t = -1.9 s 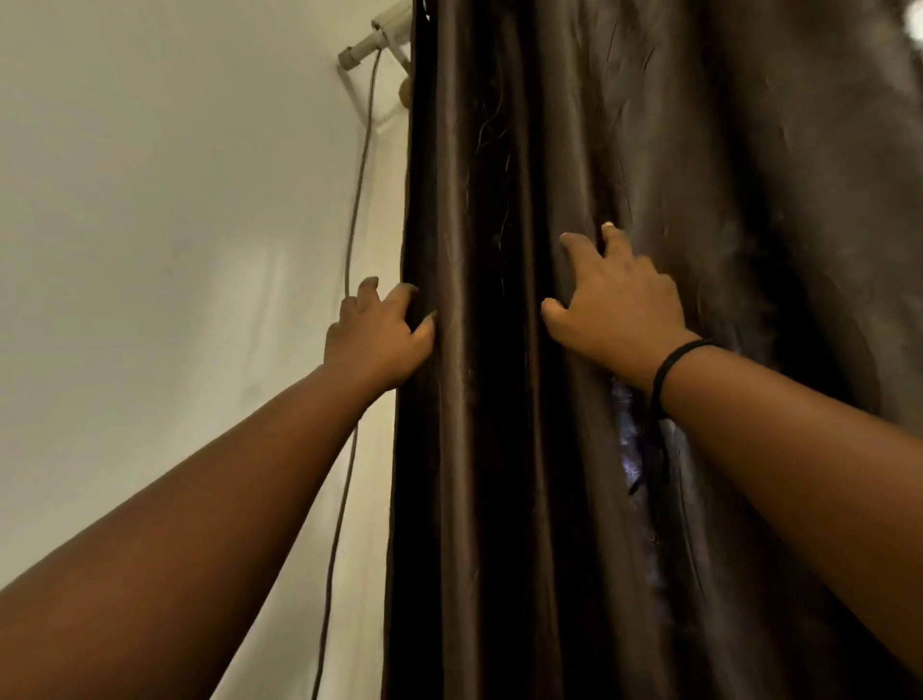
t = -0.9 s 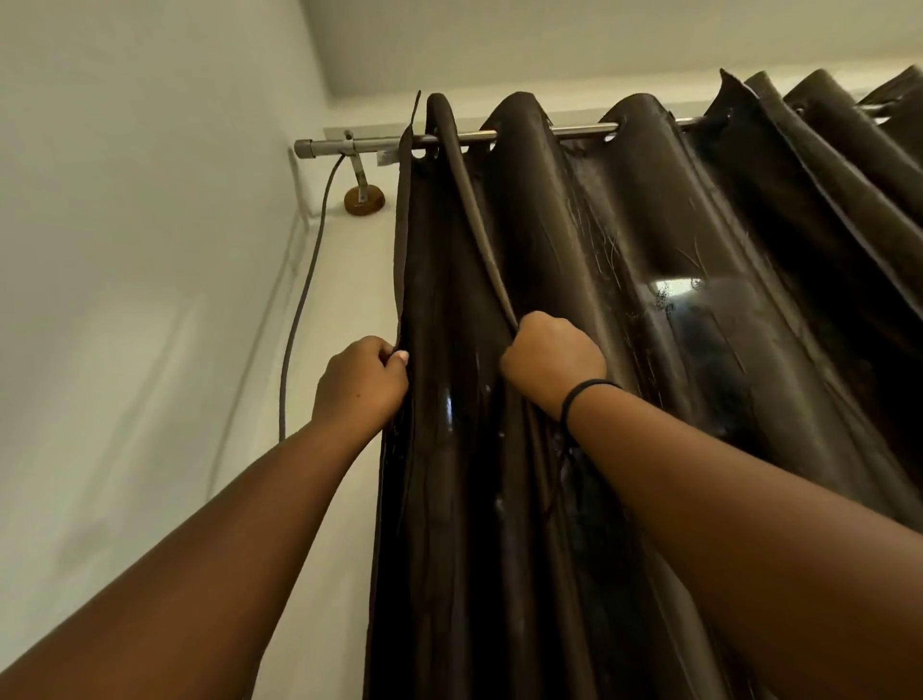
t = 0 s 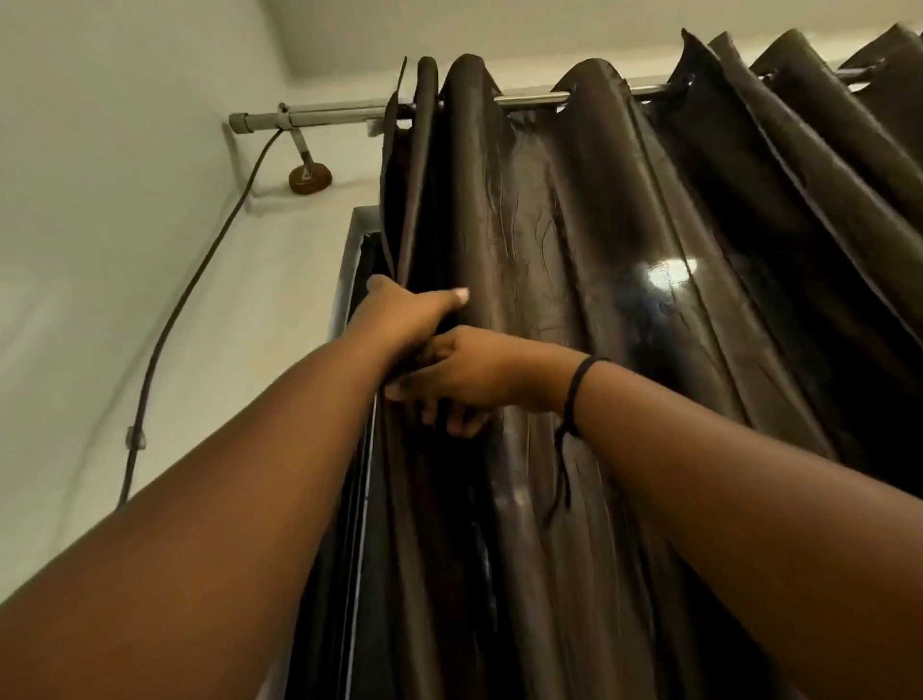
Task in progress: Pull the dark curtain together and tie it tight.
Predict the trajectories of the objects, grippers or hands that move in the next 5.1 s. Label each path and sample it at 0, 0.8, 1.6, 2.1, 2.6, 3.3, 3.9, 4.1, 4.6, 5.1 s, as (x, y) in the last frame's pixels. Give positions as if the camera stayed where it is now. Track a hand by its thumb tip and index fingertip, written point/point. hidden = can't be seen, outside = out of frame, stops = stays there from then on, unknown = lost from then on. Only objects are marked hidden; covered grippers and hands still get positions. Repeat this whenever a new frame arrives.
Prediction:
dark brown curtain: (548, 390) (398, 402) (483, 400) (473, 401) (380, 416) (469, 403) (410, 401) (407, 399) (430, 394) (451, 406)
left hand: (459, 289)/(393, 288) (279, 330)/(285, 337) (421, 303)/(369, 274) (400, 357)/(357, 318) (291, 291)/(284, 305) (427, 330)/(372, 295) (295, 358)/(309, 309) (293, 365)/(311, 321) (394, 275)/(392, 320) (445, 335)/(410, 350)
right hand: (398, 384)/(408, 397) (280, 259)/(288, 267) (450, 211)/(489, 270) (527, 310)/(560, 292) (276, 244)/(285, 221) (508, 279)/(574, 250) (467, 238)/(486, 252) (431, 297)/(453, 264) (435, 302)/(431, 308) (463, 320)/(450, 320)

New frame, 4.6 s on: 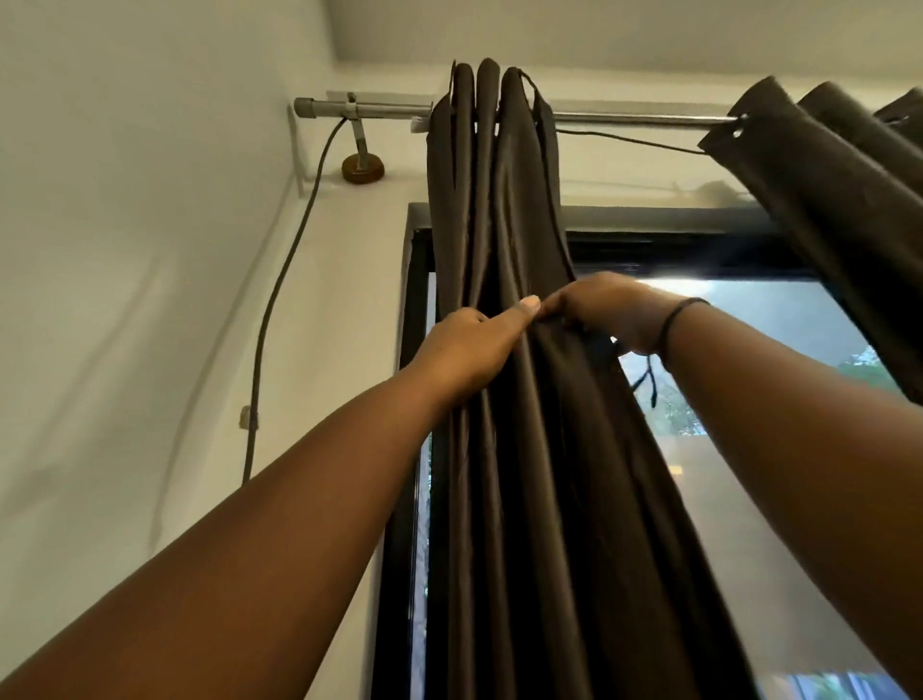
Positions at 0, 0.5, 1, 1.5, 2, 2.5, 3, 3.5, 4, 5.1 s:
dark brown curtain: (526, 397) (538, 409) (529, 405) (526, 402) (489, 409) (495, 419) (483, 425) (359, 458) (413, 534) outside
left hand: (533, 292)/(504, 328) (556, 347)/(512, 356) (501, 325)/(511, 352) (522, 322)/(491, 370) (512, 265)/(502, 318) (511, 335)/(485, 311) (499, 356)/(476, 353) (374, 369)/(358, 353) (435, 682)/(410, 637) unknown
right hand: (544, 315)/(536, 319) (556, 331)/(537, 330) (543, 326)/(549, 346) (574, 306)/(592, 320) (501, 262)/(501, 288) (500, 295)/(504, 336) (442, 304)/(444, 318) (338, 308)/(346, 329) (383, 617)/(409, 651) unknown

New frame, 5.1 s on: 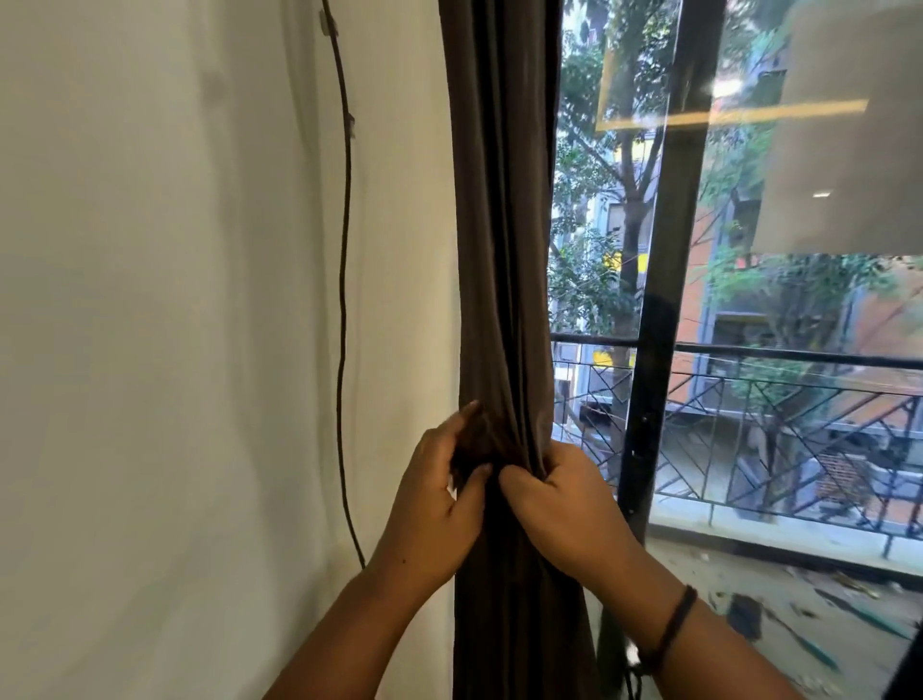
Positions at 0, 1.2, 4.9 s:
dark brown curtain: (508, 354) (464, 342) (470, 332)
dark brown fabric tie band: (483, 440) (436, 432) (486, 425)
left hand: (485, 463)/(488, 403) (432, 422)/(463, 424) (447, 405)/(456, 418)
right hand: (501, 471)/(512, 495) (415, 448)/(416, 443) (515, 417)/(546, 444)

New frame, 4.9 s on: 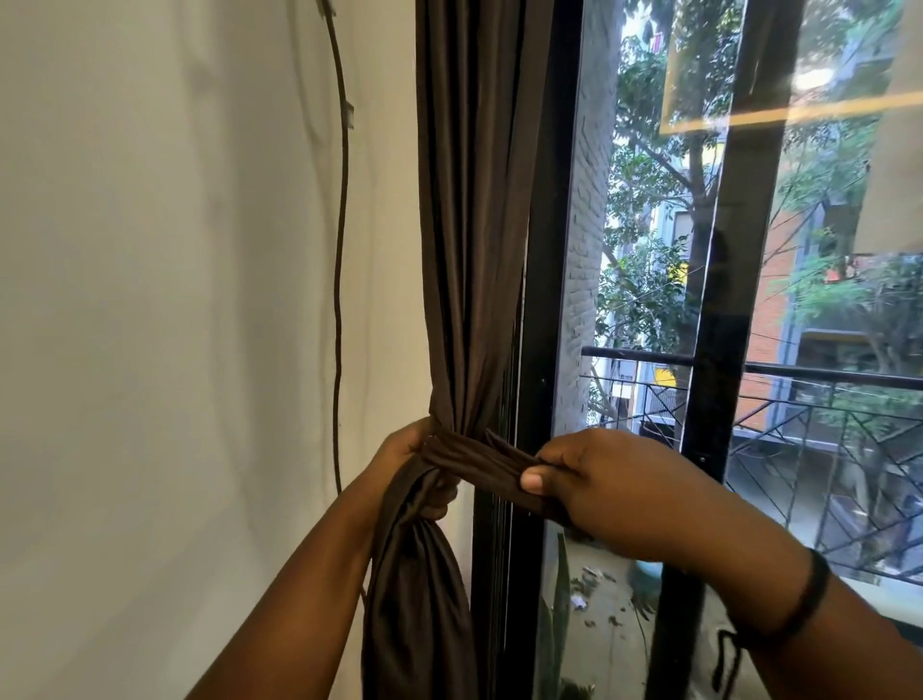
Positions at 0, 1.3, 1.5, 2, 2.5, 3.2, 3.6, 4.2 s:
dark brown curtain: (469, 346) (499, 302) (498, 319) (509, 324) (492, 327) (498, 322) (487, 325) (482, 314)
dark brown fabric tie band: (483, 462) (561, 502) (567, 473) (551, 380) (514, 404) (493, 406) (473, 399) (484, 418)
left hand: (447, 431)/(454, 448) (532, 482)/(563, 469) (525, 467)/(548, 455) (552, 374)/(566, 366) (514, 434)/(513, 354) (503, 377)/(514, 378) (493, 392)/(508, 390) (479, 434)/(503, 409)
right hand: (513, 458)/(550, 496) (528, 464)/(518, 497) (518, 452)/(533, 500) (536, 448)/(513, 415) (495, 430)/(477, 452) (528, 436)/(501, 408) (492, 434)/(480, 415) (469, 415)/(479, 398)

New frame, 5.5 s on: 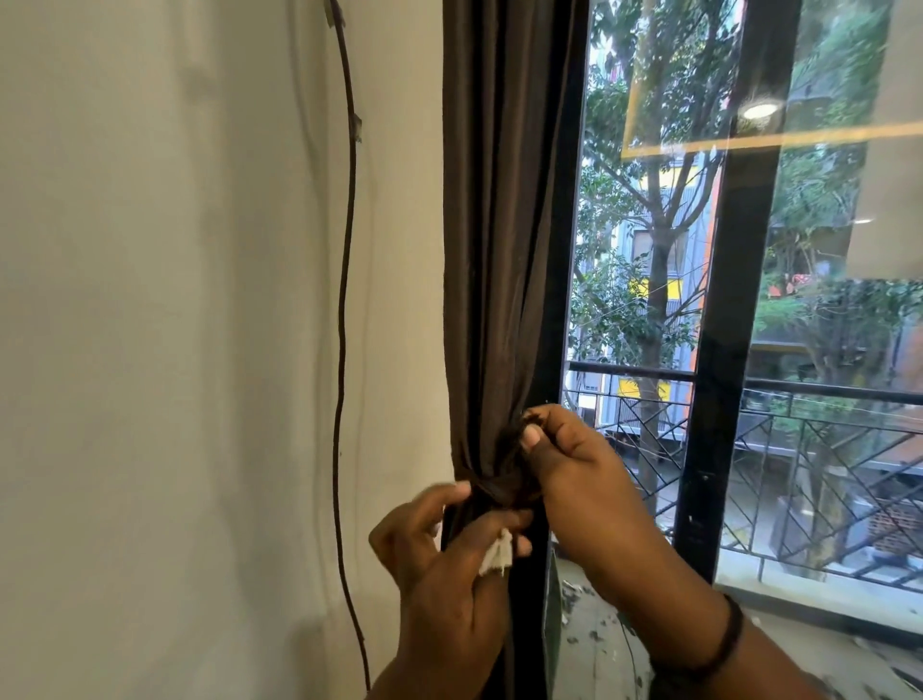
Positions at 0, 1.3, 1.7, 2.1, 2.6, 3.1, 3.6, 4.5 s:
dark brown curtain: (498, 354) (514, 371) (519, 354) (508, 346) (497, 345) (498, 349) (513, 413) (466, 427)
dark brown fabric tie band: (502, 488) (519, 470) (524, 451) (502, 445) stops
left hand: (519, 524)/(520, 500) (539, 503)/(509, 546) (518, 498)/(515, 537) (471, 426)/(462, 428) (479, 365)/(485, 373) (439, 357)/(456, 380) (476, 527)/(493, 527) (433, 485)/(441, 486)
right hand: (516, 424)/(510, 446) (521, 367)/(505, 370) (530, 374)/(532, 381) (549, 394)/(538, 371) (509, 351)/(508, 379) (585, 348)/(571, 363) (531, 529)/(512, 552) (512, 491)/(514, 508)

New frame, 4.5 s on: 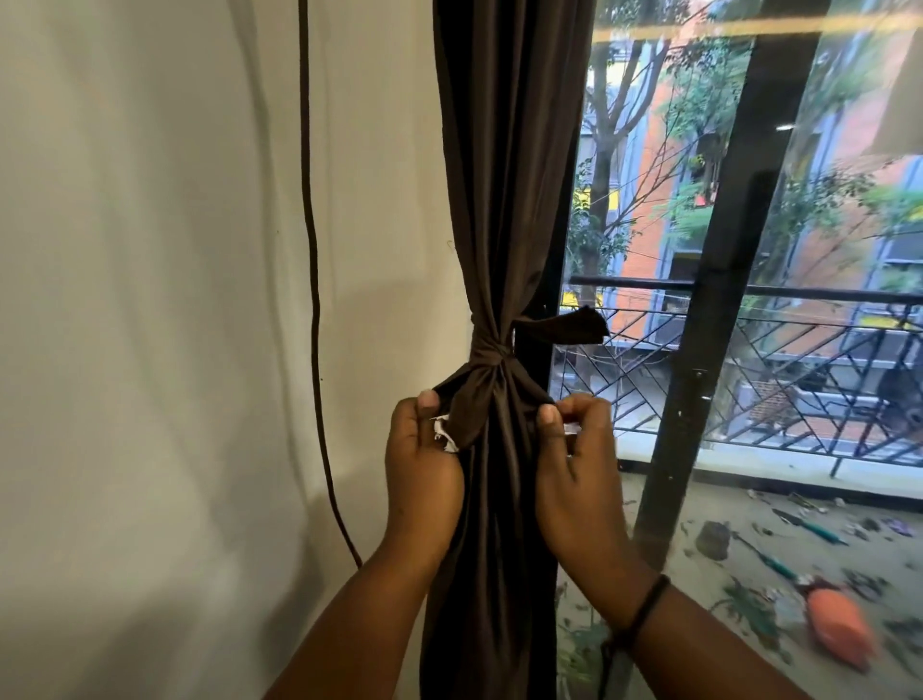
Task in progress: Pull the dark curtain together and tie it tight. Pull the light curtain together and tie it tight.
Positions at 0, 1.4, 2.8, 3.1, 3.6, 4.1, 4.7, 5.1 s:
dark brown curtain: (498, 332) (557, 453) hidden hidden hidden hidden hidden hidden
left hand: (445, 403)/(459, 403) (511, 438)/(480, 458) outside outside outside unknown
right hand: (547, 402)/(547, 420) (644, 438)/(642, 437) outside outside outside unknown

